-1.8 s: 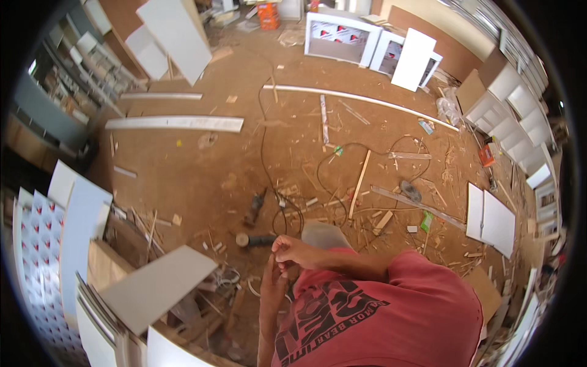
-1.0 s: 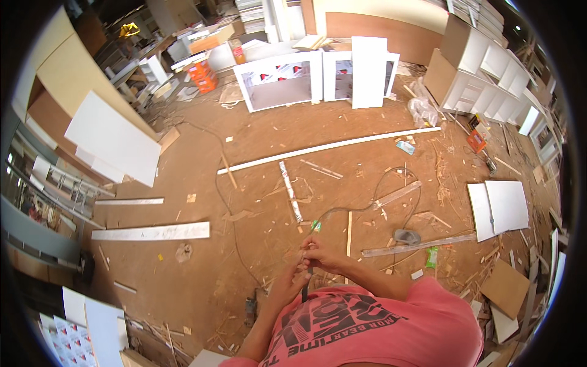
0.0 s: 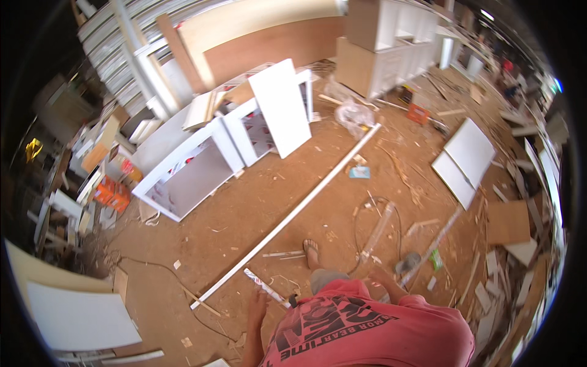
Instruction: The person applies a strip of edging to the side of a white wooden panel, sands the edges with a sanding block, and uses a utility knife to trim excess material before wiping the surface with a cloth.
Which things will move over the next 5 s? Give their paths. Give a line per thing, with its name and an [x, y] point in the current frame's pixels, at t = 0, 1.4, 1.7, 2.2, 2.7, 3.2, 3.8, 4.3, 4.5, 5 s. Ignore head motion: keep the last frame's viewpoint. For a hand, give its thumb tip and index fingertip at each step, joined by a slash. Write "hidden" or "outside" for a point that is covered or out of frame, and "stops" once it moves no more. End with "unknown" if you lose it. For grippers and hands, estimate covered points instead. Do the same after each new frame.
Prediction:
stack of white wooden panels: [203, 109] [203, 109] [203, 109] [209, 111] [213, 114] [201, 143] [210, 256] [262, 339] outside outside
left hand: [264, 292]/[262, 287] [190, 146]/[193, 151] [198, 139]/[201, 147] [200, 133]/[202, 139] [197, 131]/[199, 141] [188, 160]/[191, 175] [242, 281]/[258, 288] [312, 334]/[319, 328] [341, 355]/[345, 348] outside
right hand: [368, 282]/[369, 279] [233, 109]/[237, 112] [218, 98]/[221, 97] [223, 102]/[228, 100] [226, 99]/[233, 102] [209, 115]/[214, 123] [170, 236]/[176, 239] [218, 346]/[222, 339] outside outside

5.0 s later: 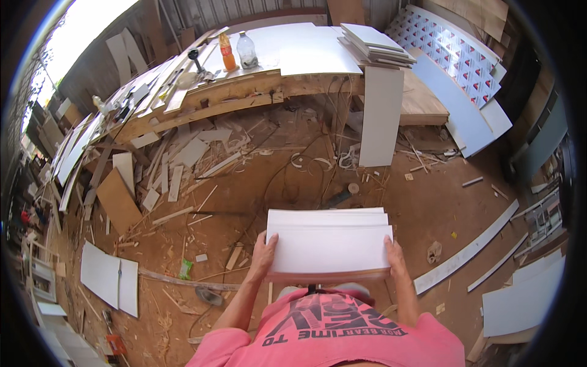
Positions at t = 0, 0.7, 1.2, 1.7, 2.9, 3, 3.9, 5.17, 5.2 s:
stack of white wooden panels: [328, 245] [305, 109] [305, 73] [307, 69] [309, 62] stops
white edging strip: hidden hidden hidden hidden hidden [184, 73] [195, 70] [222, 61] [229, 61]
curled white edging strip: hidden hidden hidden hidden hidden hidden [187, 71] [208, 74] [208, 74]
left hand: [276, 234]/[271, 231] [265, 108]/[264, 110] [273, 68]/[275, 72] [278, 60]/[278, 66] [187, 85]/[187, 86] [179, 79]/[181, 80] [199, 74]/[199, 73] [214, 61]/[214, 62] [220, 62]/[219, 63]
right hand: [387, 235]/[383, 238] [350, 101]/[348, 108] [342, 65]/[345, 74] [342, 65]/[345, 72] [326, 64]/[330, 62] [322, 65]/[326, 63] [196, 66]/[198, 63] [231, 60]/[227, 60] [237, 60]/[234, 59]

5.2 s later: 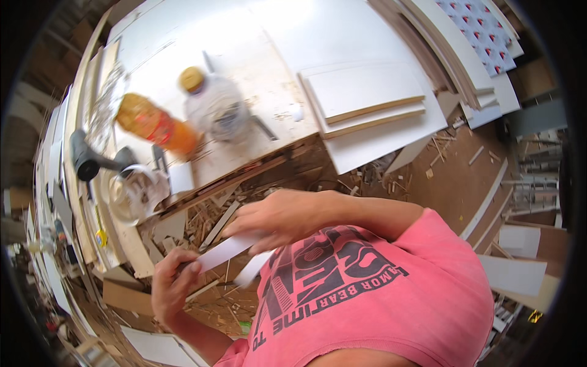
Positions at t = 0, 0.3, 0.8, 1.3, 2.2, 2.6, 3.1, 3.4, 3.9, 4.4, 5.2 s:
narrow white wooden panel: hidden hidden hidden hidden [375, 129] [372, 131] [375, 150] [369, 143] [376, 140] stops
white edging strip: [225, 251] [365, 168] [380, 121] [404, 97] [433, 113] [445, 106] [428, 122] [445, 142] [402, 196] [417, 198] [376, 169]
left hand: [198, 263]/[198, 262] [322, 182]/[317, 180] [327, 123]/[323, 122] [316, 128]/[303, 124] [339, 148]/[324, 143] [334, 149]/[317, 148] [338, 184]/[324, 180] [333, 175]/[319, 177] [356, 179]/[364, 180] [394, 220]/[390, 225] [331, 178]/[329, 179]
right hand: [256, 254]/[230, 233] [401, 166]/[393, 151] [416, 117]/[408, 108] [416, 87]/[411, 88] [448, 106]/[438, 108] [457, 99]/[449, 90] [443, 113]/[435, 108] [457, 137]/[454, 130] [427, 204]/[424, 198] [445, 181]/[440, 178] [420, 161]/[417, 158]

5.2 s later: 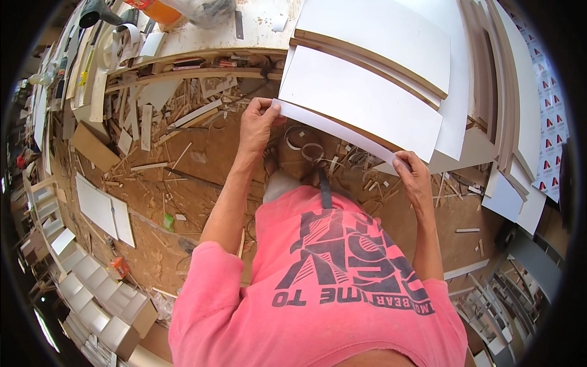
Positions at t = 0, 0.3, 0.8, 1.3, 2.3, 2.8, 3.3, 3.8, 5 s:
white edging strip: [336, 128] [334, 126] [335, 126] [335, 125] [336, 125] [334, 126] [331, 127] [345, 130] [357, 136]
left hand: [277, 104]/[277, 105] [278, 103]/[277, 104] [275, 104]/[273, 105] [275, 103]/[274, 104] [276, 103]/[275, 102] [272, 103]/[271, 103] [270, 102]/[268, 102] [342, 126]/[343, 100] [351, 133]/[359, 109]

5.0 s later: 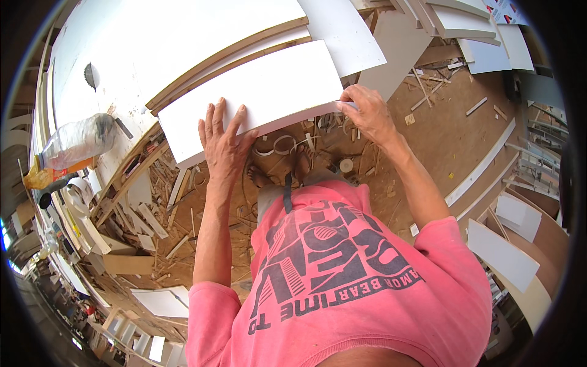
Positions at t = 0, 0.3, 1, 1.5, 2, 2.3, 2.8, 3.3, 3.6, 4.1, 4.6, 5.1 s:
narrow white wooden panel: [252, 99] [252, 99] [252, 99] [252, 99] [252, 99] [252, 99] [252, 99] [258, 98] [261, 101] [259, 85] [278, 86] [283, 81]
white edging strip: [264, 129] [264, 129] [262, 129] [258, 131] [272, 124] [279, 127] [270, 130] [274, 126] [277, 129] [272, 110] [304, 114] [318, 107]
left hand: [257, 132]/[244, 109] [255, 133]/[242, 109] [252, 131]/[244, 108] [246, 119]/[230, 91] [111, 178]/[108, 175] [79, 215]/[77, 215] [112, 179]/[105, 173] [131, 169]/[130, 159] [160, 153]/[164, 138] [177, 137]/[184, 134] [183, 157]/[187, 147] [96, 178]/[90, 173]
right hand: [341, 104]/[347, 101] [340, 103]/[347, 102] [369, 91]/[368, 74] [341, 71]/[342, 64] [377, 86]/[384, 75] [342, 111]/[349, 101] [291, 130]/[299, 125] [266, 123]/[280, 121] [269, 124]/[278, 121] [255, 110]/[268, 104] [295, 112]/[303, 100] [275, 139]/[275, 140]

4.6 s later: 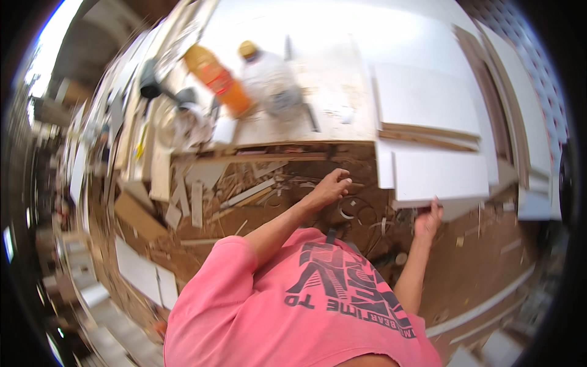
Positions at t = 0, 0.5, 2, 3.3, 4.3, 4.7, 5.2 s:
curled white edging strip: [188, 124] [188, 124] [203, 128] hidden hidden hidden hidden
dark red sanding block: hidden hidden hidden [212, 157] [430, 204] [476, 204] [454, 209]
crumpled beige cloth: [194, 129] [194, 129] [193, 129] [165, 136] hidden hidden hidden
left hand: [347, 180]/[346, 174] [229, 129]/[224, 119] [206, 146]/[198, 131] [179, 176]/[200, 159] [446, 169]/[456, 158] [445, 175]/[454, 161] [446, 175]/[455, 163]
right hand: [434, 198]/[437, 193] [401, 210]/[396, 211] [304, 210]/[312, 208] [248, 176]/[245, 166] [428, 198]/[444, 208] [483, 194]/[486, 206] [461, 201]/[467, 209]

